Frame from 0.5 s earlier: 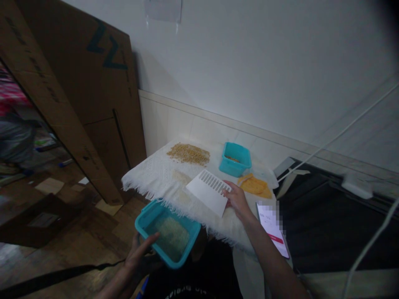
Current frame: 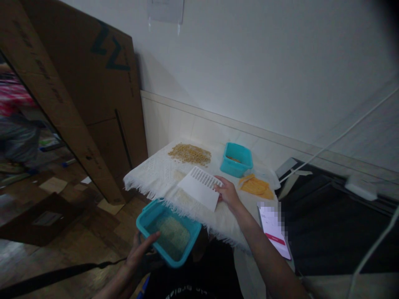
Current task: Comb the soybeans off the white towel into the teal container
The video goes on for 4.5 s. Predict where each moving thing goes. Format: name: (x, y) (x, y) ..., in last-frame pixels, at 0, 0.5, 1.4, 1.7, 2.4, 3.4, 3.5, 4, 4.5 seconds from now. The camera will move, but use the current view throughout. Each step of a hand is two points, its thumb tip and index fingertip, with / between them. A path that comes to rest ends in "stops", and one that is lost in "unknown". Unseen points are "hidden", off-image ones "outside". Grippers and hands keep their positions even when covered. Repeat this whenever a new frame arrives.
white slotted plastic comb: (201, 188) (198, 191) (205, 198) (199, 197) (219, 182) (207, 194) (207, 194) (198, 201) (200, 187)
right hand: (213, 186)/(212, 178) (210, 188)/(209, 179) (216, 196)/(216, 187) (210, 195)/(210, 186) (230, 182)/(231, 175) (217, 192)/(217, 184) (217, 193)/(217, 185) (209, 198)/(209, 190) (211, 187)/(211, 178)

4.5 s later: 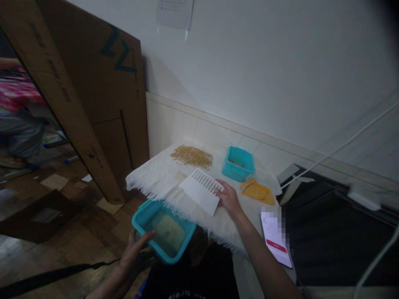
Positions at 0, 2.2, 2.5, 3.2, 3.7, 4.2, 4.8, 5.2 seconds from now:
white slotted plastic comb: (202, 190) (208, 190) (210, 191) (208, 195) (197, 192) (201, 194) (200, 208) (200, 193)
right hand: (213, 190)/(213, 182) (216, 190)/(217, 183) (218, 191)/(221, 184) (218, 195)/(220, 188) (207, 190)/(208, 182) (211, 192)/(212, 184) (213, 201)/(212, 194) (211, 192)/(212, 184)

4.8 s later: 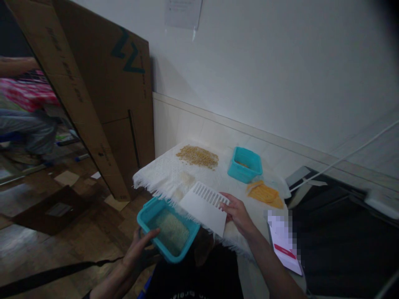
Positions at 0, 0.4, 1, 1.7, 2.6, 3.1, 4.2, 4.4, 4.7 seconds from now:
white slotted plastic comb: (206, 208) (206, 193) (202, 203) (198, 191) (213, 189) (209, 194) (195, 188) (196, 186) (201, 188)
right hand: (219, 202)/(218, 194) (217, 193)/(218, 185) (212, 196)/(212, 189) (208, 189)/(209, 180) (221, 188)/(224, 182) (219, 192)/(220, 185) (206, 186)/(206, 177) (205, 184)/(206, 176) (211, 186)/(213, 179)

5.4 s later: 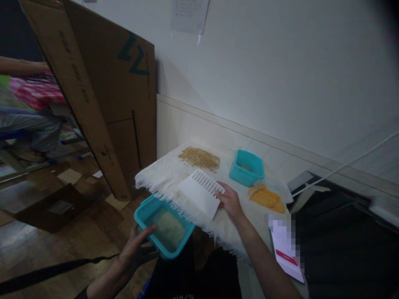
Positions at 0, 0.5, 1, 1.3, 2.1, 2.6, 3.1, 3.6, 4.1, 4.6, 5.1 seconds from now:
white slotted plastic comb: (202, 193) (196, 194) (214, 181) (212, 190) (210, 196) (208, 204) (210, 193) (203, 201) (202, 188) (196, 191) (187, 199)
right hand: (213, 190)/(214, 183) (205, 191)/(206, 183) (223, 182)/(225, 176) (221, 189)/(222, 183) (221, 196)/(222, 189) (219, 201)/(220, 194) (221, 192)/(223, 185) (213, 199)/(214, 192) (212, 187)/(213, 180) (206, 189)/(207, 182) (199, 194)/(199, 186)

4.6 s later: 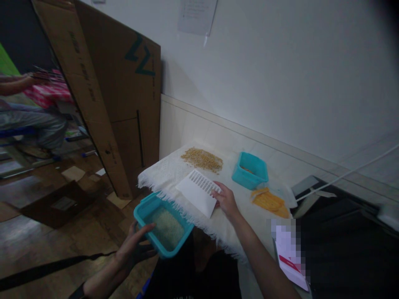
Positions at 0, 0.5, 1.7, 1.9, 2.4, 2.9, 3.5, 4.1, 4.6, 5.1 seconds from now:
white slotted plastic comb: (199, 192) (190, 200) (205, 199) (211, 198) (204, 206) (203, 186) (198, 192) (194, 191) (198, 204) (192, 195)
right hand: (209, 191)/(210, 183) (202, 195)/(202, 187) (216, 197)/(217, 189) (221, 196)/(222, 189) (215, 203)/(215, 196) (212, 185)/(214, 178) (208, 190)/(209, 182) (204, 189)/(206, 181) (209, 202)/(209, 194) (201, 192)/(202, 185)

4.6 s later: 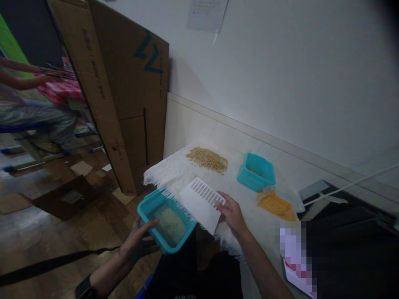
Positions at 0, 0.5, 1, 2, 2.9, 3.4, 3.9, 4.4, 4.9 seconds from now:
white slotted plastic comb: (203, 203) (197, 194) (222, 181) (210, 196) (208, 192) (204, 187) (198, 186) (214, 178) (207, 175)
right hand: (215, 202)/(215, 194) (206, 192)/(207, 185) (230, 182)/(233, 175) (222, 194)/(223, 187) (219, 192)/(221, 185) (214, 187)/(216, 179) (208, 185)/(209, 178) (222, 179)/(225, 172) (219, 175)/(218, 169)

